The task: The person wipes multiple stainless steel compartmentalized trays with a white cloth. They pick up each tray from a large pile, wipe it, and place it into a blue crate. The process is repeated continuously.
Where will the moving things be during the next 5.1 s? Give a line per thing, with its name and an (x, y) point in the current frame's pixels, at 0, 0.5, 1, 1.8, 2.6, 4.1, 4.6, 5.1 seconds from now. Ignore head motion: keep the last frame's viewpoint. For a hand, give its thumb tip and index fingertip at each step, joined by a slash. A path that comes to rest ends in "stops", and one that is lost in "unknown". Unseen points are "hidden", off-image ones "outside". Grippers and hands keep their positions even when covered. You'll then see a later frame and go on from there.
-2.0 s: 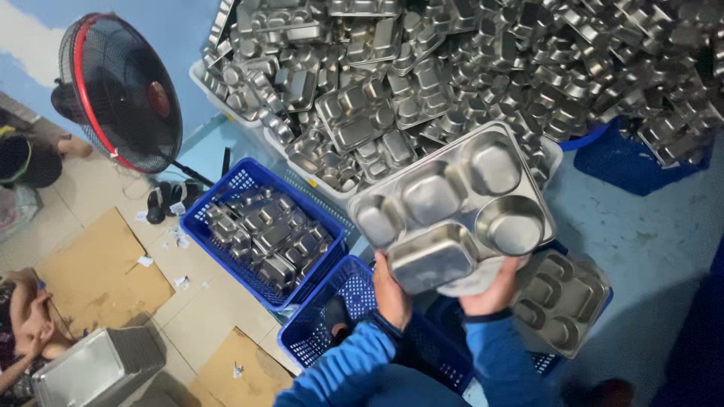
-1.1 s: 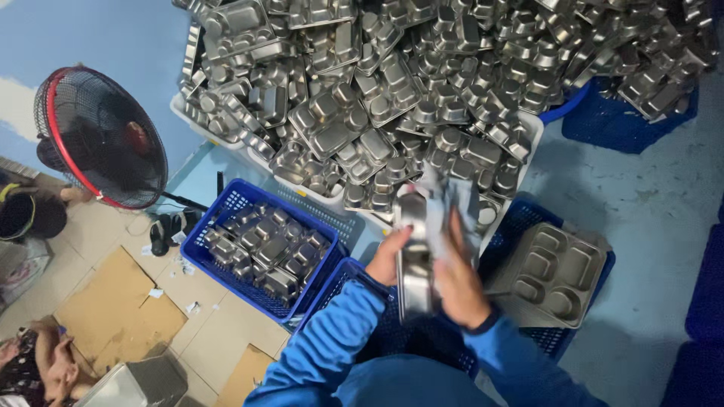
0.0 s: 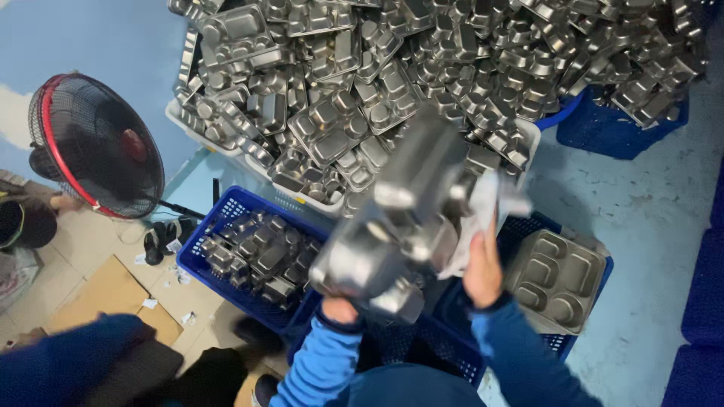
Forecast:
steel compartment tray: (394, 215) (441, 259) (407, 205) (415, 193) (385, 193) (573, 288) (573, 278) (573, 278)
white cloth: (484, 217) (469, 194) (450, 240) (372, 210) (357, 223) (618, 375) (558, 297) (506, 283)
left hand: (358, 321)/(371, 244) (419, 359)/(450, 284) (343, 251)/(325, 194) (313, 254)/(332, 216) (303, 243)/(309, 206) (543, 307)/(528, 295) (540, 296)/(535, 271) (494, 285)/(498, 261)
right hand: (479, 234)/(482, 208) (481, 230)/(462, 194) (430, 229)/(425, 226) (344, 224)/(336, 203) (363, 235)/(362, 218) (631, 358)/(645, 361) (576, 305)/(580, 270) (532, 280)/(508, 244)

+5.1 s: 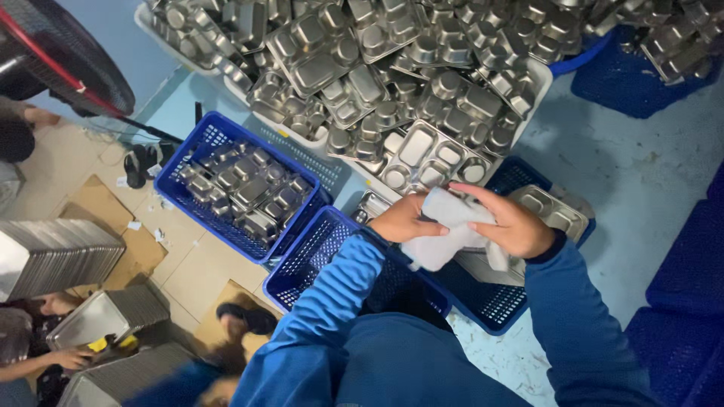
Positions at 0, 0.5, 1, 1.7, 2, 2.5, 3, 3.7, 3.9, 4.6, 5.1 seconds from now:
steel compartment tray: hidden hidden (258, 184) (258, 184) (272, 176) (255, 173) (264, 177) (315, 222) (322, 199) (297, 229) (309, 208)
white cloth: (450, 228) (401, 192) (345, 198) (300, 208) (309, 213) (326, 180) (327, 148) (338, 168) (402, 167) (380, 179) (376, 156)
left hand: (441, 230)/(449, 206) (402, 220)/(409, 194) (330, 249)/(322, 229) (290, 204)/(285, 211) (271, 203)/(273, 213) (247, 223)/(264, 220) (240, 217)/(261, 221) (332, 198)/(327, 172) (309, 175)/(301, 155) (276, 206)/(316, 205) (281, 203)/(319, 197)
right hand: (472, 227)/(456, 188) (438, 205)/(425, 193) (360, 199)/(351, 194) (303, 229)/(303, 212) (315, 213)/(312, 213) (328, 179)/(325, 182) (317, 118)/(328, 127) (326, 156)/(335, 147) (381, 145)/(379, 129) (377, 177)/(375, 163) (351, 216)/(357, 185)

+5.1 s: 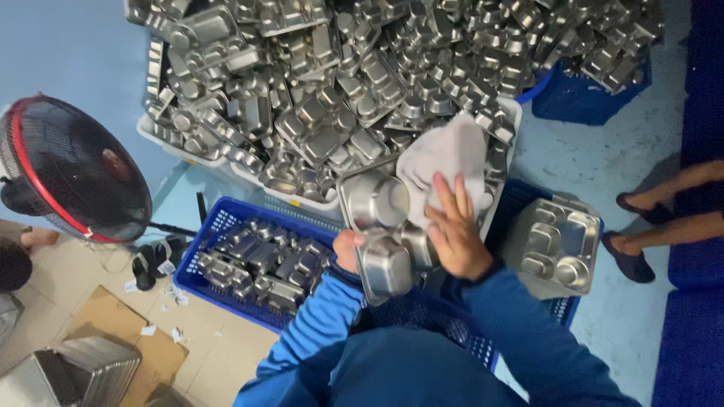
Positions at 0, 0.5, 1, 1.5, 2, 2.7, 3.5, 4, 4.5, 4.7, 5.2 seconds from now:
steel compartment tray: (402, 224) (393, 204) (398, 211) (407, 212) (388, 207) (395, 207) (388, 187) (405, 214) (412, 221) (413, 240) (407, 217)
white cloth: (445, 167) (461, 197) (452, 212) (459, 225) (437, 225) (475, 204) (463, 200) (516, 192) (522, 177) (429, 220) (439, 233)
left hand: (356, 236)/(389, 221) (347, 231)/(375, 207) (349, 231)/(374, 202) (354, 236)/(379, 211) (337, 225)/(357, 193) (331, 244)/(359, 202) (329, 237)/(356, 196) (325, 246)/(351, 200) (347, 253)/(376, 215) (371, 258)/(399, 238) (387, 293)/(402, 223)
right hand: (433, 225)/(433, 197) (448, 243)/(444, 218) (438, 243)/(439, 213) (439, 238)/(435, 218) (432, 272)/(427, 258) (456, 241)/(458, 216) (437, 241)/(453, 205) (510, 169)/(499, 164) (535, 189)/(528, 177) (448, 228)/(442, 208) (437, 235)/(426, 214)

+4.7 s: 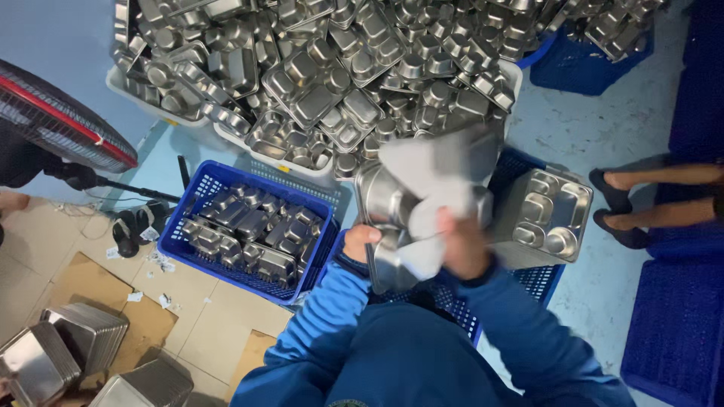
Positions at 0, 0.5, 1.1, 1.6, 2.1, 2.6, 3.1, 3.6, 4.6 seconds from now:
steel compartment tray: (413, 215) (417, 189) (401, 168) (459, 181) (530, 203) (521, 174) (449, 131) (439, 145) (538, 256)
white cloth: (436, 194) (444, 209) (458, 219) (526, 240) (501, 197) (603, 156) (505, 194) (503, 202) (570, 311)
left hand: (370, 232)/(399, 212) (390, 268)/(409, 196) (367, 240)/(358, 166) (394, 217)/(403, 197) (448, 235)/(465, 211) (461, 213)/(466, 198) (423, 199)/(427, 185) (421, 215)/(422, 200) (522, 259)/(519, 255)
right hand: (455, 204)/(449, 183) (443, 210)/(431, 189) (440, 224)/(444, 209) (498, 239)/(527, 227) (490, 225)/(492, 206) (587, 181)/(587, 171) (505, 224)/(498, 205) (507, 230)/(525, 213) (592, 295)/(587, 304)

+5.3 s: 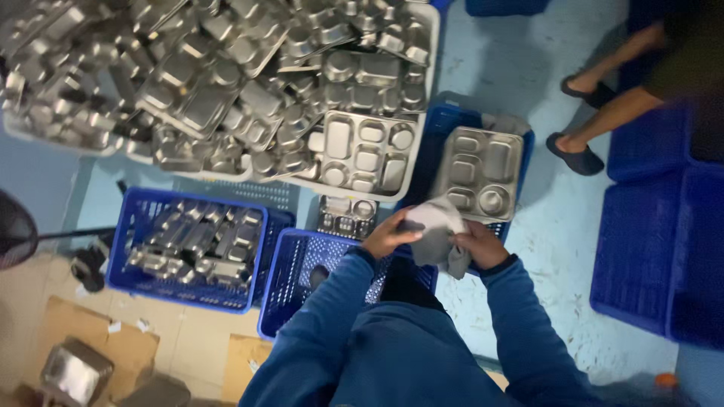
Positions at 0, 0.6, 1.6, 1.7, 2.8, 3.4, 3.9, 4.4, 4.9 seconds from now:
steel compartment tray: hidden hidden (232, 234) (232, 231) (290, 207) (290, 239) (269, 231) (271, 211) (284, 237)
white cloth: (437, 234) (291, 239) (280, 249) (279, 246) (341, 231) (355, 147) (324, 228) (323, 274) (347, 262)
left hand: (416, 235)/(412, 213) (319, 272)/(312, 238) (206, 248)/(183, 266) (209, 250)/(189, 263) (271, 271)/(233, 239) (238, 289)/(262, 249) (208, 272)/(232, 234) (294, 294)/(275, 237) (305, 337)/(317, 282)
right hand: (453, 237)/(447, 231) (323, 222)/(310, 227) (282, 243)/(281, 244) (284, 242)/(283, 245) (331, 239)/(329, 228) (339, 178)/(353, 143) (320, 291)/(315, 258) (341, 280)/(323, 240) (329, 271)/(323, 239)

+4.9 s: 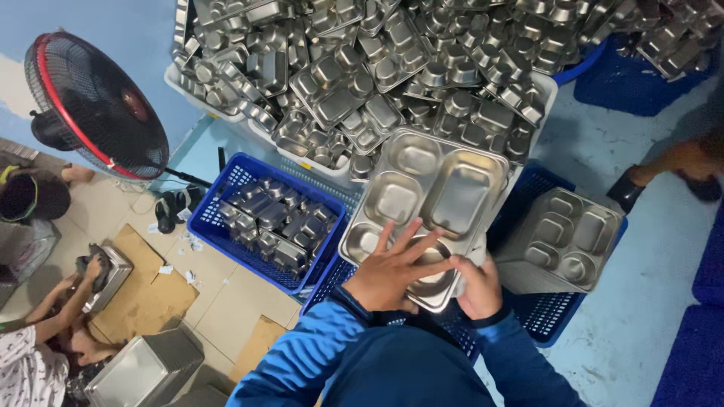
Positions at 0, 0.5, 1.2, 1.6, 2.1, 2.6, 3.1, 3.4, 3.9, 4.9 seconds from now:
steel compartment tray: (424, 215) (407, 229) (428, 242) (428, 246) (440, 254) (432, 221) (410, 202) (368, 171) (365, 161) (411, 201)
white cloth: (473, 258) (494, 250) (439, 206) (443, 217) (416, 242) (413, 242) (419, 181) (390, 222) (387, 213) (442, 283)
left hand: (412, 312)/(454, 261) (352, 230)/(372, 217) (384, 261)/(393, 231) (389, 253)/(396, 220) (404, 262)/(414, 238) (399, 239)/(401, 215) (353, 197)/(366, 181) (319, 168)/(339, 162) (329, 170)/(338, 156) (362, 174)/(385, 179)
right hand: (453, 260)/(453, 230) (482, 240)/(489, 230) (409, 238)/(426, 195) (419, 253)/(428, 223) (425, 244)/(423, 218) (393, 269)/(393, 245) (410, 225)/(415, 181) (373, 264)/(374, 224) (368, 220)/(399, 201) (452, 269)/(456, 259)

